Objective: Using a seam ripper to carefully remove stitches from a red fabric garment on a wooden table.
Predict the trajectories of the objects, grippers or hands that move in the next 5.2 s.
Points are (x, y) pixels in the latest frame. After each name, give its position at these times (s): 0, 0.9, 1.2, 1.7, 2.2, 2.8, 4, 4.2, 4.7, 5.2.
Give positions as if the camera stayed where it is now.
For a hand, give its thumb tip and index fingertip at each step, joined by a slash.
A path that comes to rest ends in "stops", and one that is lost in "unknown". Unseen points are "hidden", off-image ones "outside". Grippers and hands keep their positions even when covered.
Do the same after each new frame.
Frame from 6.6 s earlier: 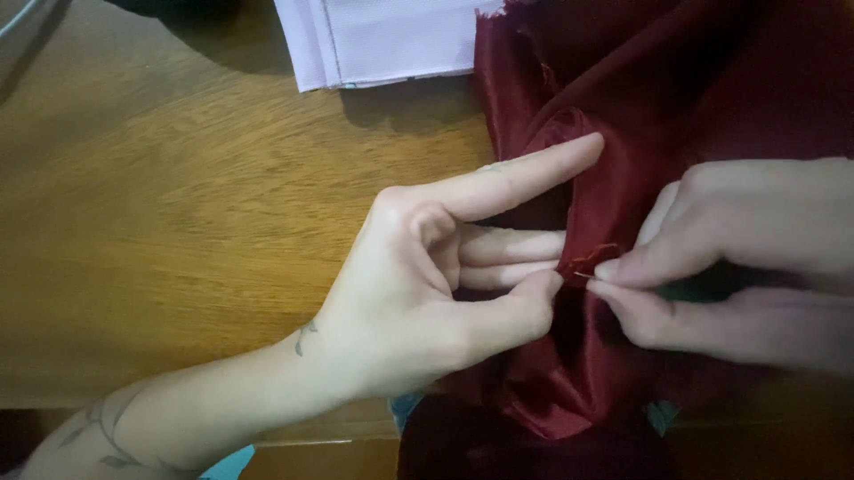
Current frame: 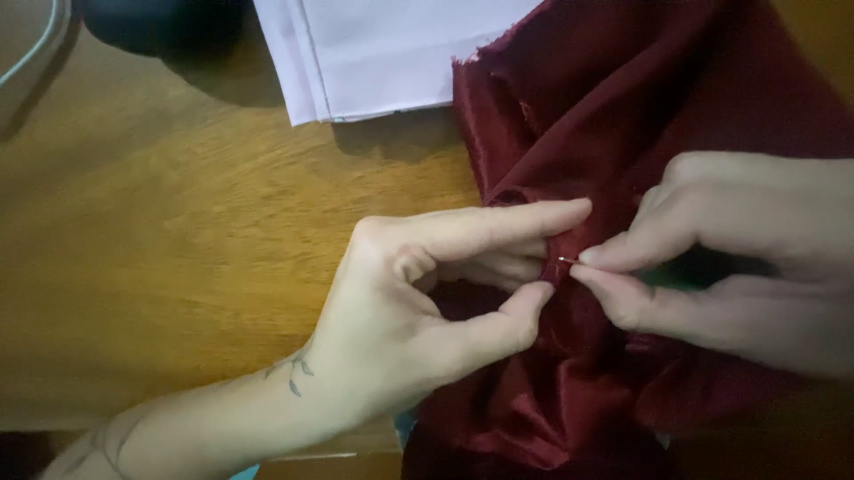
dark red satin garment: (614, 193) (631, 201) (618, 201) (621, 204) (616, 197) (617, 187) (614, 192) (614, 192) (608, 191) (602, 198)
green-handled seam ripper: hidden (657, 282) (652, 290) (676, 283) (683, 276) (674, 275) (667, 282) (667, 283) (659, 279) hidden
left hand: (553, 299)/(578, 210) (555, 301)/(590, 227) (543, 294)/(594, 234) (549, 286)/(582, 193) (554, 287)/(562, 163) (560, 290)/(568, 179) (558, 287)/(574, 219) (563, 288)/(573, 244) (559, 285)/(571, 241) (560, 289)/(557, 193)

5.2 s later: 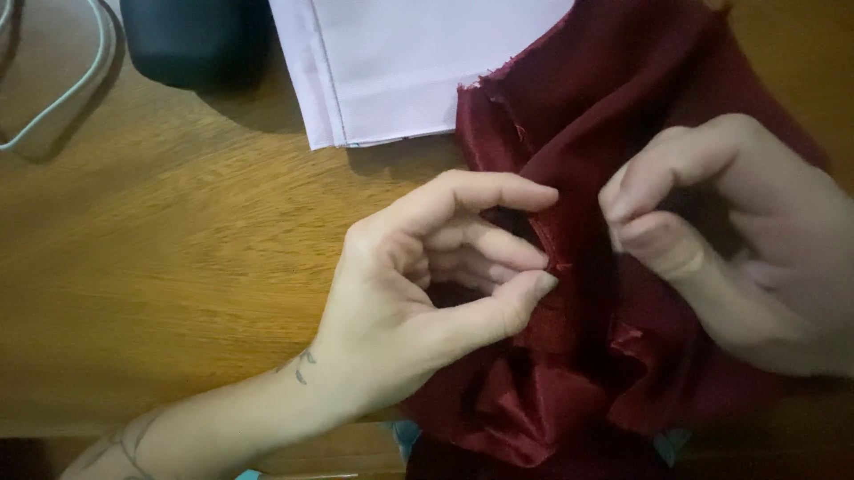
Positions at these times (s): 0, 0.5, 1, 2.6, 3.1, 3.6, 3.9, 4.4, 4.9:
dark red satin garment: (584, 207) (596, 207) (599, 202) (641, 221) (585, 257) (597, 188) (598, 191) (610, 183) (616, 185)
left hand: (550, 288)/(546, 203) (553, 296)/(550, 203) (555, 298)/(549, 219) (550, 290)/(545, 236) (483, 286)/(499, 274) (545, 273)/(543, 210) (547, 282)/(548, 202) (544, 275)/(558, 205) (547, 282)/(559, 212)
right hand: (633, 233)/(620, 210) (589, 285)/(573, 266) (589, 272)/(584, 261) unknown

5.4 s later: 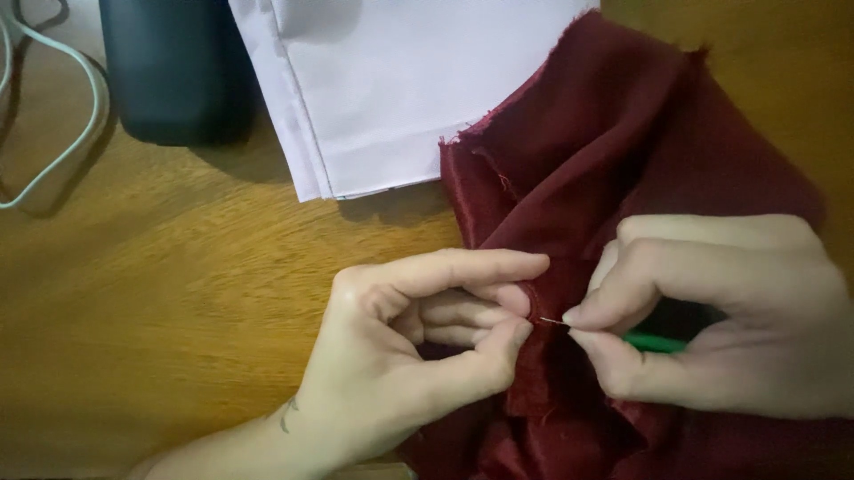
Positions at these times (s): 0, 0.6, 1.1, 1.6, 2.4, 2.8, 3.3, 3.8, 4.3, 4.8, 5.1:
dark red satin garment: (587, 233) (587, 234) (586, 232) (580, 234) (577, 233) (575, 233) (575, 237) stops
left hand: (526, 341)/(540, 267) (533, 342)/(538, 267) (534, 340)/(540, 267) (531, 338)/(547, 280) (529, 337)/(543, 276) (530, 341)/(543, 280) (529, 342)/(550, 288) (523, 327)/(544, 276) (526, 333)/(548, 286) stops
right hand: (564, 332)/(582, 336) (562, 331)/(586, 339) (561, 320)/(582, 328) (567, 356)/(569, 348) (564, 331)/(587, 338) (556, 336)/(572, 335) (566, 356)/(572, 347) (563, 353)/(578, 343) (562, 339)/(582, 340) (561, 346)/(582, 341) (557, 340)/(576, 337)

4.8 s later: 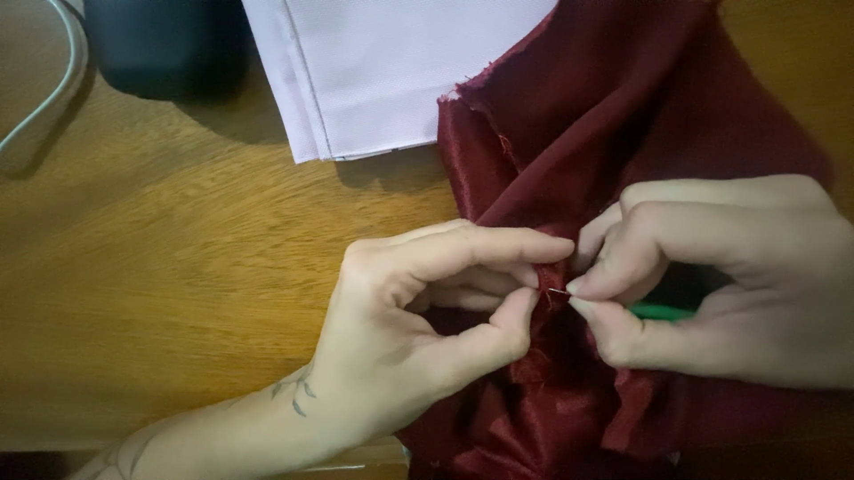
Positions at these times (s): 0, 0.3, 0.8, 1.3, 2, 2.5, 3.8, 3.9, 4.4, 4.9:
left hand: (542, 306)/(561, 250) (542, 306)/(561, 250) (541, 301)/(564, 253) (542, 304)/(565, 251) (542, 308)/(567, 255) (543, 310)/(567, 254) (536, 303)/(570, 259) stops
right hand: (571, 315)/(593, 309) (567, 309)/(587, 305) (577, 312)/(587, 297) (568, 307)/(582, 297) (572, 312)/(587, 307) (569, 307)/(585, 303) (577, 315)/(588, 303) (574, 316)/(586, 306) (566, 313)/(573, 305) (578, 307)/(589, 303)

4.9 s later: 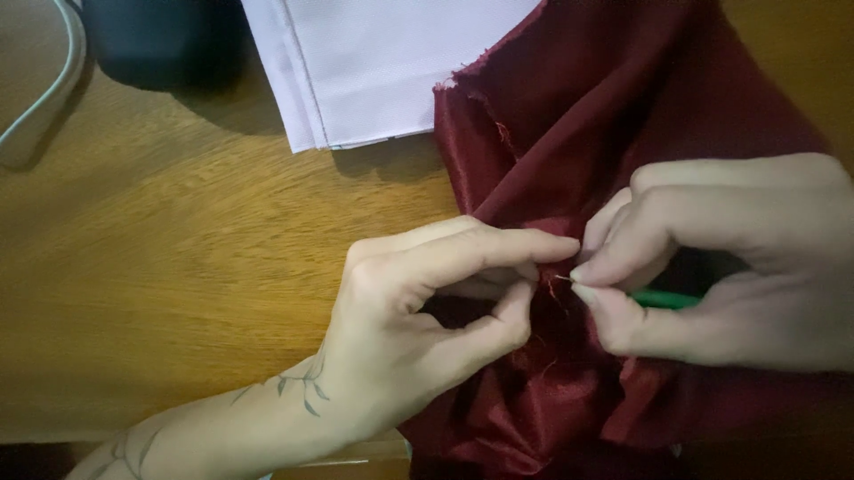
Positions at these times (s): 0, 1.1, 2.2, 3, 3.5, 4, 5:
green-handled seam ripper: (640, 296) (638, 305) (674, 324) (641, 310) (636, 302) (635, 302) (641, 294)
left hand: (533, 286)/(569, 249) (531, 287)/(571, 257) (559, 320)/(569, 265) stops
right hand: (574, 294)/(585, 289) (568, 316)/(580, 311) (601, 338)/(686, 354) (585, 326)/(611, 337) (586, 302)/(576, 300) (577, 293)/(581, 300) (575, 307)/(569, 291)

